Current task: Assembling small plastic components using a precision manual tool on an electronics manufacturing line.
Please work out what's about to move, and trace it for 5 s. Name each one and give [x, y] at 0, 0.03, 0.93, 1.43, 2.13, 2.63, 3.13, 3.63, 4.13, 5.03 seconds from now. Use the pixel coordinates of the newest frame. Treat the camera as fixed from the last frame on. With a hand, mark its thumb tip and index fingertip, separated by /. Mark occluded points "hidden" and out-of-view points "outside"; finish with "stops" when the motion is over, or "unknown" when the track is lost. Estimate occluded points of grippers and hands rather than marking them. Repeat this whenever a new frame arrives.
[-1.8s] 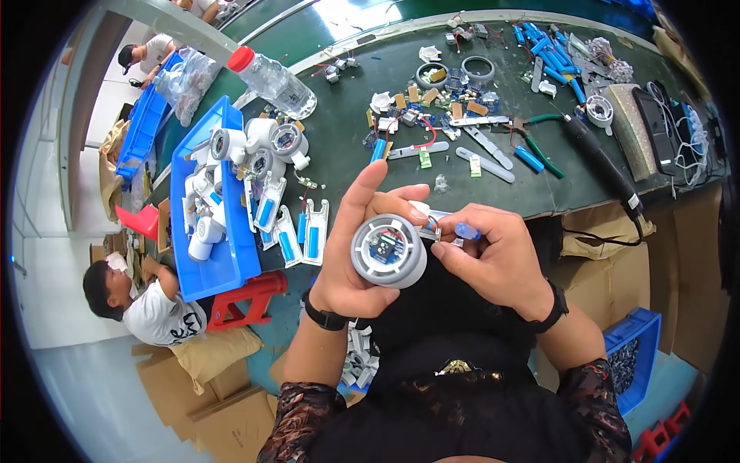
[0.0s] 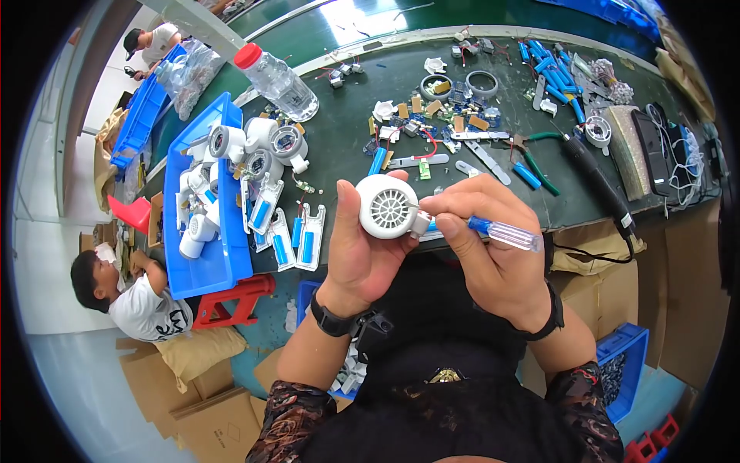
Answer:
blue and clear screwdriver: [490, 229] [487, 228] [475, 229] [501, 230] [478, 233] [495, 216] [484, 225] [508, 189] [436, 220] [429, 216]
white mini fan head with wired battery holder: [386, 207] [386, 207] [386, 209] [380, 208] [390, 212] [389, 212] [386, 210] [360, 204] [337, 203] [332, 210]
left hand: [327, 182]/[399, 175] [328, 182]/[399, 175] [327, 183]/[397, 181] [320, 183]/[400, 179] [324, 188]/[400, 179] [330, 186]/[403, 180] [328, 184]/[401, 178] [306, 182]/[388, 173] [282, 186]/[370, 168] [267, 185]/[355, 172]
right hand: [441, 219]/[430, 203] [441, 219]/[429, 203] [429, 219]/[420, 205] [447, 222]/[438, 205] [431, 223]/[437, 212] [435, 216]/[437, 206] [433, 220]/[441, 208] [489, 204]/[467, 194] [418, 245]/[410, 221] [403, 253]/[402, 233]

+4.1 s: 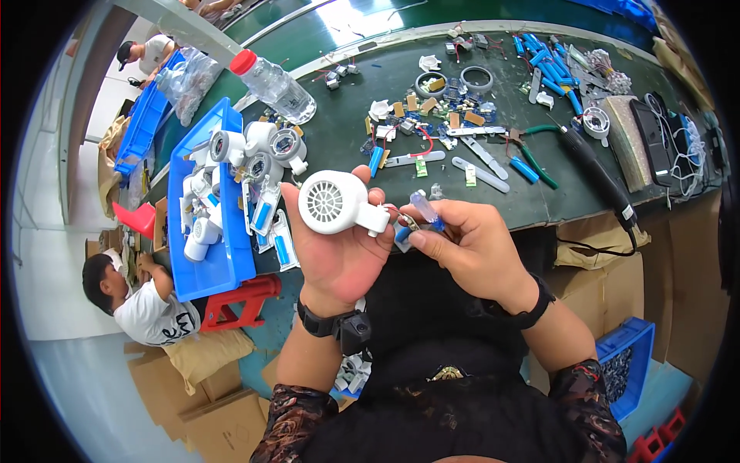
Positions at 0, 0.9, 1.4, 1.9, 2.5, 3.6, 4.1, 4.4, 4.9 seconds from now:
blue and clear screwdriver: [431, 216] [424, 213] [401, 217] [371, 218] [360, 219] [373, 210] [371, 215] [368, 216] [359, 219]
white mini fan head with wired battery holder: [333, 203] [331, 209] [318, 213] [295, 217] [287, 221] [317, 185] [326, 181] [325, 182] [317, 185]
left hand: [279, 188]/[364, 167] [265, 187]/[349, 172] [255, 195]/[333, 179] [236, 206]/[304, 186] [229, 211]/[293, 191] [318, 206]/[288, 180] [334, 204]/[290, 177] [331, 203]/[289, 177] [320, 205]/[284, 178]
right hand: [414, 242]/[406, 218] [399, 250]/[398, 230] [383, 253]/[381, 238] [355, 254]/[355, 240] [346, 253]/[346, 239] [357, 240]/[355, 229] [356, 242]/[356, 233] [354, 244]/[353, 235] [346, 245]/[344, 237]

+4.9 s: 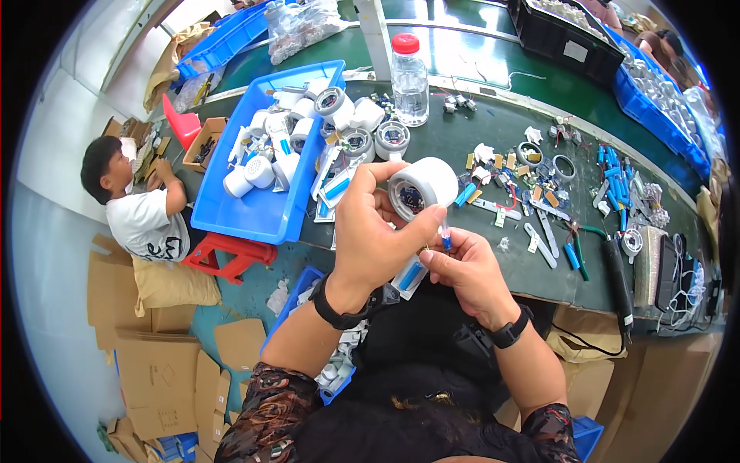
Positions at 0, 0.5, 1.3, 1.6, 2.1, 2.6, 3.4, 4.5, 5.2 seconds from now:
blue and clear screwdriver: [445, 237] [474, 241] [478, 261] [471, 260] [474, 260] [542, 261] [507, 243] [498, 238] hidden
white mini fan head with wired battery holder: [422, 190] [346, 163] [371, 116] [362, 116] [369, 120] stops
left hand: [432, 210]/[404, 168] [336, 182]/[331, 139] [373, 120]/[356, 100] [356, 117]/[343, 86] [349, 190]/[351, 179] [436, 265]/[440, 251] [437, 258]/[439, 248] [417, 239]/[422, 238] [423, 246]/[422, 228]
right hand: [423, 255]/[422, 247] [444, 264]/[447, 233] [453, 277]/[455, 261] [448, 278]/[450, 262] [456, 273]/[456, 261] [522, 265]/[522, 249] [491, 254]/[488, 246] [480, 247]/[483, 231] unknown

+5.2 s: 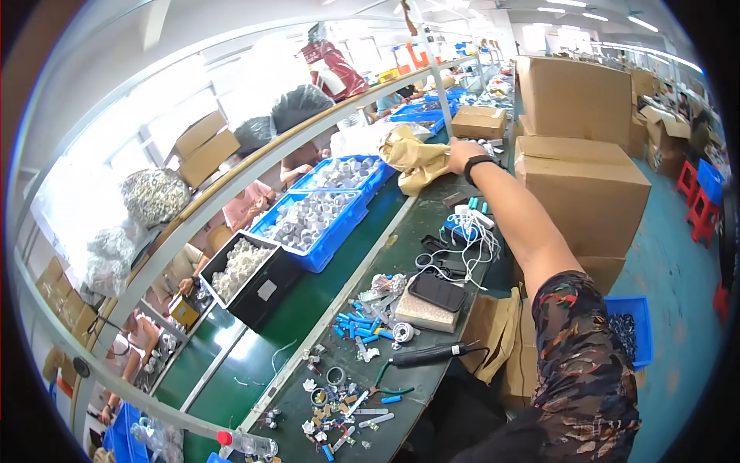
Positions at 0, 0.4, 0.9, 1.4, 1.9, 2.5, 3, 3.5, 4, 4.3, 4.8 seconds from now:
blue and clear screwdriver: hidden hidden hidden hidden [419, 427] [418, 437] [417, 445] [428, 451] [399, 427] [403, 423] [388, 436]
white mini fan head with wired battery holder: outside outside outside outside outside outside outside hidden outside [337, 453] [328, 453]
right hand: [449, 162]/[455, 145] [444, 164]/[443, 150] [444, 172]/[431, 148] [441, 361]/[440, 363] [409, 423]/[402, 423] [427, 458]/[417, 452] [416, 456]/[406, 447] outside/[412, 461] [393, 448]/[382, 437] [392, 441]/[382, 428] [383, 461]/[364, 440]

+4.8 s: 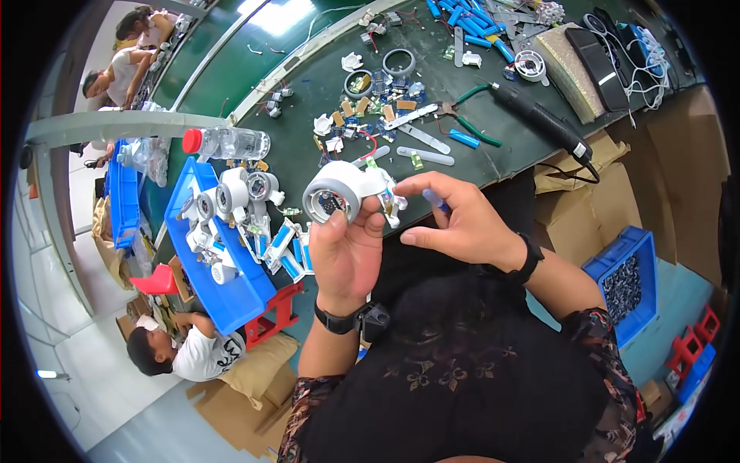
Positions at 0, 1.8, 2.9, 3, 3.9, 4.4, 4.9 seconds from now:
blue and clear screwdriver: [438, 203] [480, 245] [429, 245] [424, 252] [421, 244] [431, 260] [433, 251]
white mini fan head with wired battery holder: [336, 194] [329, 232] [346, 241] [347, 241] [353, 239] [348, 237] [342, 235]
left hand: [332, 215]/[340, 173] [299, 256]/[329, 189] [306, 241]/[357, 197] [308, 242]/[359, 196] [316, 237]/[365, 203] [307, 232]/[354, 203] [304, 235]/[348, 204]
right hand: [409, 239]/[399, 188] [464, 244]/[438, 238] [400, 260]/[401, 243] [396, 263]/[397, 245] [388, 260]/[394, 238] [391, 271]/[396, 251] [396, 264]/[402, 244]

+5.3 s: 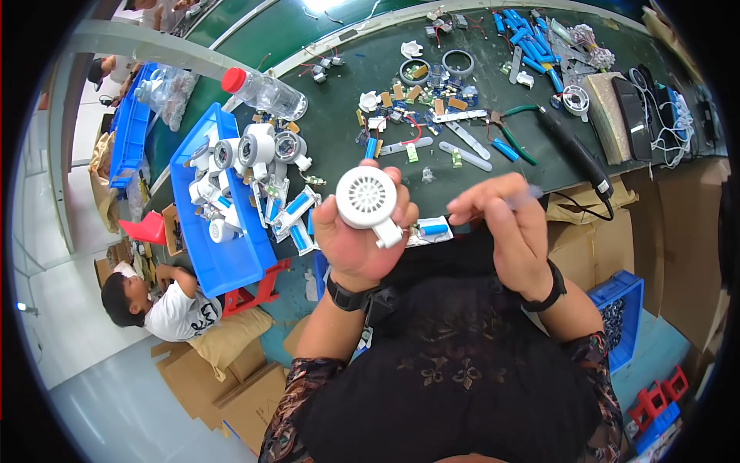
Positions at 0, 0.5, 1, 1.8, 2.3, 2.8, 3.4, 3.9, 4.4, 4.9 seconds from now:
blue and clear screwdriver: [517, 200] [437, 195] [431, 185] [414, 201] [395, 206] [386, 206] [383, 206] [371, 210] [402, 203] [473, 202]
white mini fan head with wired battery holder: [367, 197] [343, 182] [343, 192] [359, 182] [339, 183] [332, 182] [329, 182] [304, 174] [333, 140] [321, 139]
left hand: [322, 200]/[376, 164] [303, 191]/[335, 156] [317, 205]/[319, 162] [381, 189]/[320, 159] [360, 190]/[311, 163] [353, 187]/[306, 163] [353, 188]/[306, 164] [324, 178]/[284, 154] [344, 157]/[321, 127] [212, 230]/[197, 220]
right hand: [492, 202]/[472, 200] [411, 214]/[407, 197] [397, 228]/[411, 204] [395, 232]/[387, 226] [374, 229]/[377, 225] [365, 230]/[362, 225] [362, 231]/[360, 225] [351, 237]/[348, 213] [383, 231]/[376, 197] [457, 214]/[450, 196]

